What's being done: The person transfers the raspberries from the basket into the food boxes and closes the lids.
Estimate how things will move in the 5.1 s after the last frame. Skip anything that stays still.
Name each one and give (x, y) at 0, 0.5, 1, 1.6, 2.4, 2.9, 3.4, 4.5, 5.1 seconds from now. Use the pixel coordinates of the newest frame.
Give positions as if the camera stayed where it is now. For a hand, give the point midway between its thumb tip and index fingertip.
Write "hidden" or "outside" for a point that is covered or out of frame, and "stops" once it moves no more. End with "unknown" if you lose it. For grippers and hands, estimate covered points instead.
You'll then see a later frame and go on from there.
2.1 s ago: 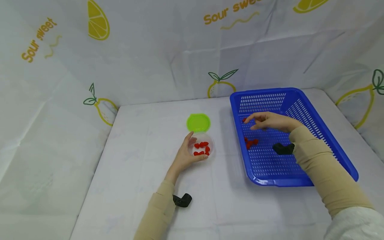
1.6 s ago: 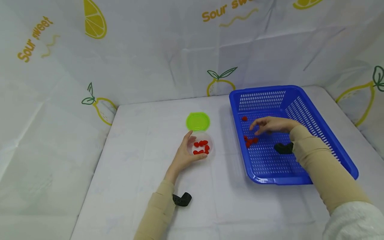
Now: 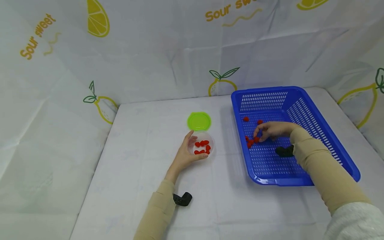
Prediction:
red raspberry: (256, 140) (256, 134) (253, 126) (226, 122) (202, 138) (204, 138) (204, 141) stops
right hand: (263, 140) (262, 135) (259, 126) (231, 122) (207, 138) (210, 138) (209, 138) (232, 117) (255, 121)

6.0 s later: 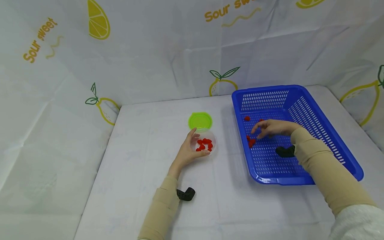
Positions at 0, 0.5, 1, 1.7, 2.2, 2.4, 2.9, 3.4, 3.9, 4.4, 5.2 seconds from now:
red raspberry: (253, 141) (253, 141) (253, 141) (254, 139) (258, 132) (259, 128) (246, 120) (223, 119) (207, 125) (201, 131) (199, 140)
right hand: (260, 137) (259, 140) (259, 142) (260, 139) (264, 132) (264, 128) (252, 119) (229, 119) (212, 124) (206, 130) (205, 139)

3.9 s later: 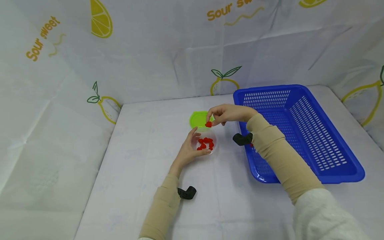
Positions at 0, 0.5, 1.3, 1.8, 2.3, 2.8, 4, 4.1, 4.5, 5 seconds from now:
red raspberry: (208, 124) (203, 130) (200, 139) (201, 140) (198, 145) stops
right hand: (214, 123) (208, 129) (206, 138) (205, 138) (205, 138) (205, 136) (241, 113) (246, 115) (253, 121) (254, 130)

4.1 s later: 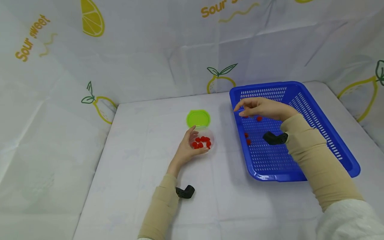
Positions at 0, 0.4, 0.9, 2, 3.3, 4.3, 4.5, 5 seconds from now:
red raspberry: (246, 135) (246, 135) (246, 135) (246, 134) (247, 125) (245, 111) (236, 112) (214, 118)
right hand: (242, 113) (250, 119) (250, 128) (251, 136) (253, 126) (250, 111) (241, 111) (218, 118)

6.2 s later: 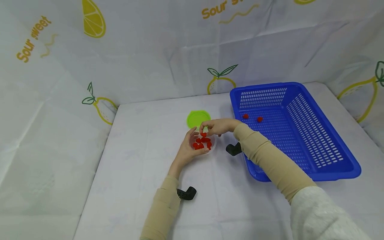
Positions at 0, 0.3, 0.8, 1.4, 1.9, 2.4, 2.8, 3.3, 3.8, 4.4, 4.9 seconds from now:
red raspberry: (203, 135) (204, 138) (205, 139) (205, 138) (205, 139) (204, 143) hidden hidden hidden hidden hidden
right hand: (209, 136) (210, 138) (211, 138) (211, 139) (211, 139) (210, 140) (208, 137) (217, 125) (247, 120) (255, 135) (256, 143)

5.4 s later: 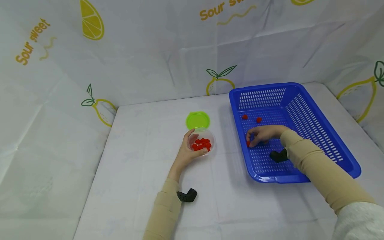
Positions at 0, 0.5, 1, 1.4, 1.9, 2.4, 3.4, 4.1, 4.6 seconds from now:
red raspberry: (248, 143) (248, 143) (250, 136) (252, 123) (231, 119) (207, 127) (199, 139) (199, 142) (199, 143)
right hand: (254, 145) (254, 144) (257, 136) (257, 125) (237, 120) (213, 128) (205, 140) stops

